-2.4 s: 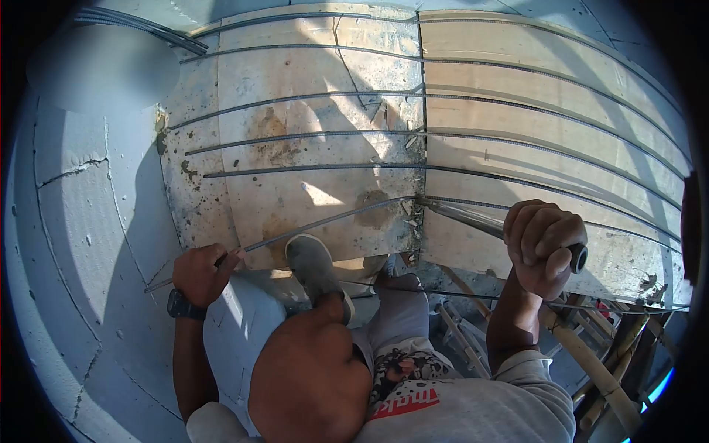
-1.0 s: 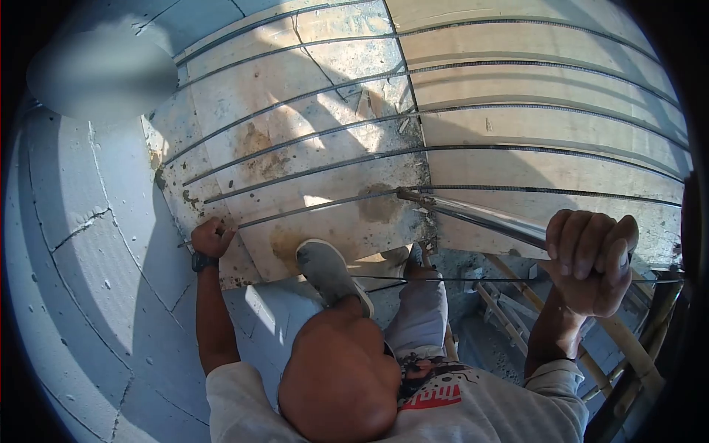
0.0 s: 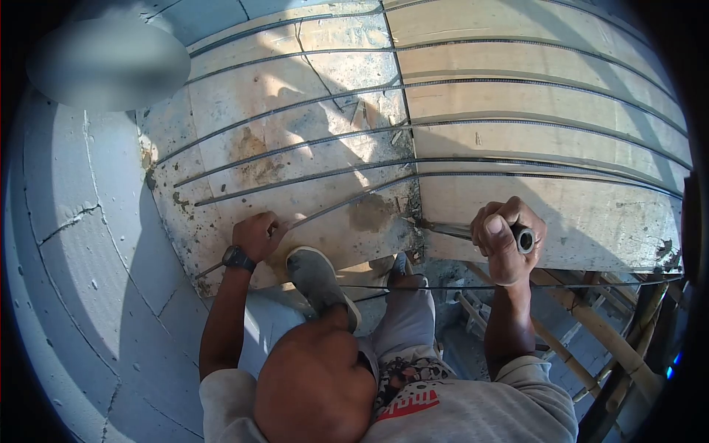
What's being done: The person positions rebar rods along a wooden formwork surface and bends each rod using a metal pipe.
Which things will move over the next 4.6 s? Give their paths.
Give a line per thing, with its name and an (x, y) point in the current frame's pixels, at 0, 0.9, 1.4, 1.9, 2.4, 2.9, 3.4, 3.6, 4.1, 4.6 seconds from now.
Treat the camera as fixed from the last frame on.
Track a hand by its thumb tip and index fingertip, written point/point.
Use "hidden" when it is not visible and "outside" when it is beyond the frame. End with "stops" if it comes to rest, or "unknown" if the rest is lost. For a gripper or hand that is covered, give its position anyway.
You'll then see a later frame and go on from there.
steel bending pipe: (468, 230) (427, 234) (456, 232) (463, 236) (459, 234) (486, 229) (485, 247) (484, 254) (466, 305) (520, 346)
long steel rebar rod: (415, 174) (408, 182) (409, 185) (414, 188) (412, 184) (415, 195) (417, 196) (417, 201) (419, 216) (420, 210)
left hand: (286, 229)/(272, 225) (271, 238)/(254, 240) (259, 232)/(241, 241) (254, 224)/(236, 230) (248, 227)/(228, 233) (259, 233)/(241, 236) (254, 234)/(235, 241) (251, 232)/(232, 238) (252, 240)/(233, 246) (259, 238)/(239, 245)
right hand: (493, 220)/(501, 237) (456, 282)/(473, 271) (566, 267)/(550, 267) (600, 294)/(580, 285) (622, 285)/(594, 288) (599, 254)/(581, 253) (601, 266)/(580, 271) (609, 283)/(589, 287) (556, 374)/(547, 355) (549, 376)/(547, 376)

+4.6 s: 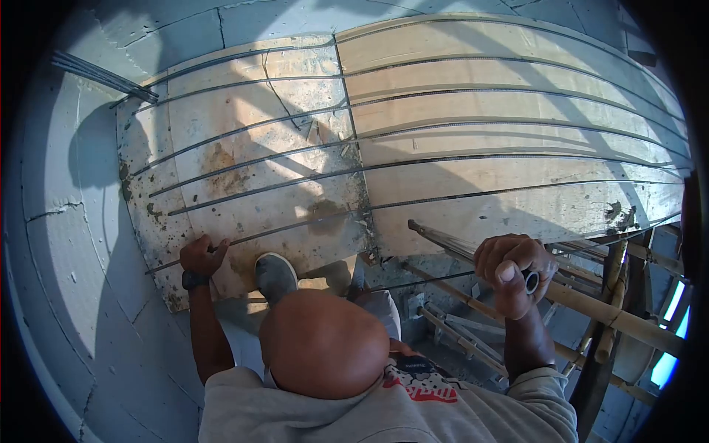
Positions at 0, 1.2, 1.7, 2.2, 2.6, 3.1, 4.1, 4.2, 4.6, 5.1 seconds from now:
steel bending pipe: (463, 250) (383, 202) (435, 205) (460, 198) (463, 201) (451, 194) (452, 193) (447, 189) (447, 191) (450, 183)
long steel rebar rod: (370, 208) (364, 196) (369, 196) (376, 195) (375, 196) (373, 194) (382, 183) stops
left hand: (228, 242)/(210, 249) (246, 237)/(225, 243) (248, 239)/(227, 243) (247, 246)/(225, 252) (252, 241)/(230, 246) (253, 236)/(229, 240) (226, 200)/(209, 190) (224, 200)/(207, 185) (228, 198)/(203, 182) (261, 229)/(247, 217)
right hand: (498, 266)/(500, 276) (422, 182)/(427, 198) (483, 219)/(479, 225) (509, 221)/(498, 223) (508, 215)/(498, 218) (505, 199)/(499, 204) (512, 191)/(509, 200) (512, 193)/(510, 201) (507, 205)/(503, 206) (493, 179)/(488, 188)

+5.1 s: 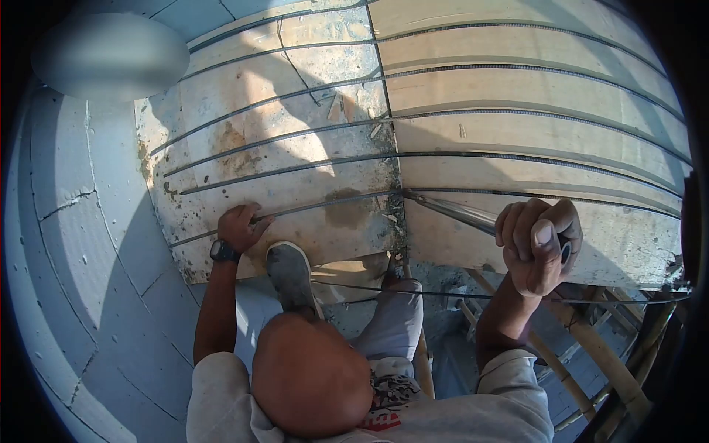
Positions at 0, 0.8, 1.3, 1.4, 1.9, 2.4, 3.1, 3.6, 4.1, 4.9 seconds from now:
steel bending pipe: (479, 218) (445, 256) (426, 247) (409, 243) (270, 227) (271, 234) (320, 236) (298, 259) (305, 228) (424, 274)
long steel rebar rod: (401, 190) (392, 206) (387, 205) (383, 205) (380, 202) (388, 204) (387, 210) (390, 208) (394, 203) (378, 222)
left hand: (268, 217)/(254, 204) (267, 225)/(253, 228) (270, 223)/(253, 226) (270, 223)/(253, 227) (271, 225)/(254, 225) (268, 222)/(254, 220) (270, 225)/(253, 225) (271, 223)/(256, 223) (262, 218)/(258, 215) (250, 237)/(231, 236)
right hand: (550, 231)/(540, 236) (502, 213)/(507, 232) (494, 215)/(494, 238) (468, 202)/(473, 229) (231, 211)/(256, 222) (224, 215)/(243, 227) (276, 240)/(303, 248) (251, 272)/(255, 265) (238, 245)/(238, 232) (496, 293)/(502, 283)

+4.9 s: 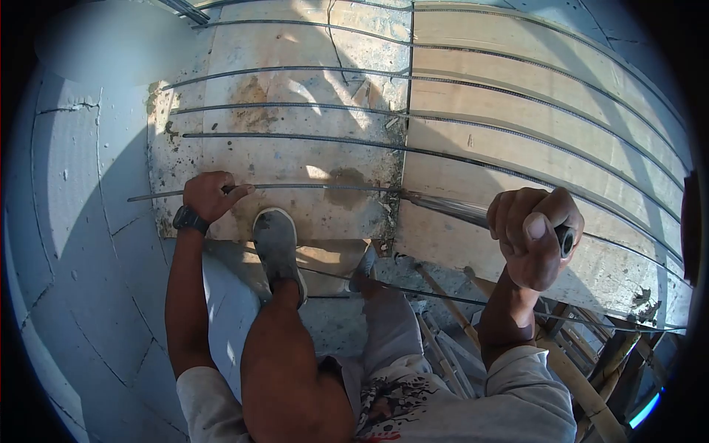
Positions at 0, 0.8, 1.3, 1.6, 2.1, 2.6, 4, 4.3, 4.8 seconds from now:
steel bending pipe: (476, 214) (486, 230) (356, 186) (364, 181) (366, 176) (465, 201) (424, 195) (418, 188) (452, 259)
long steel rebar rod: (401, 190) (402, 202) (405, 188) (405, 185) (404, 185) (403, 176) stops
left hand: (252, 191)/(229, 187) (257, 198)/(233, 199) (242, 191)/(231, 186) (241, 187)/(230, 184) (264, 181)/(241, 179) (266, 172)/(242, 175) (268, 174)/(246, 170) (262, 180)/(243, 176) (257, 180)/(243, 179)
right hand: (540, 223)/(535, 229) (508, 231)/(515, 248) (254, 186)/(274, 171) (254, 189)/(274, 167) (327, 162)/(350, 171) (467, 207)/(488, 223) (429, 181)/(452, 203) (437, 172)/(454, 193) (470, 274)/(483, 285)

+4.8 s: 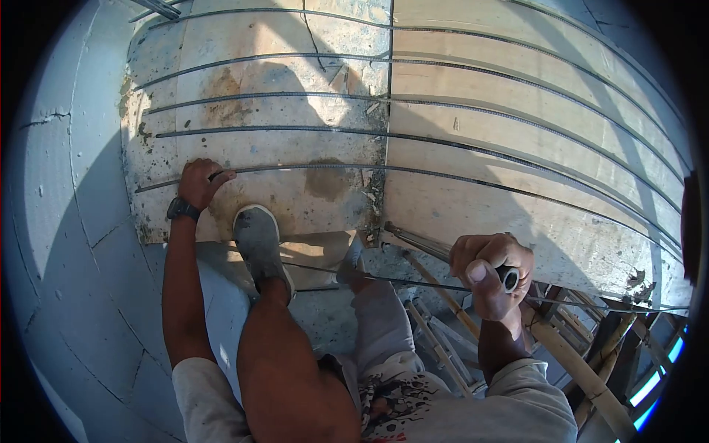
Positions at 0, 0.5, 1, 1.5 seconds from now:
steel bending pipe: (446, 253) (447, 255) (428, 296) (472, 351)
left hand: (233, 177)/(219, 177) (236, 178)/(222, 178) (252, 223)/(238, 205) (324, 250)/(320, 229)
right hand: (468, 268)/(481, 279) (471, 271)/(480, 270) (449, 320)/(455, 304) (455, 361)/(466, 357)

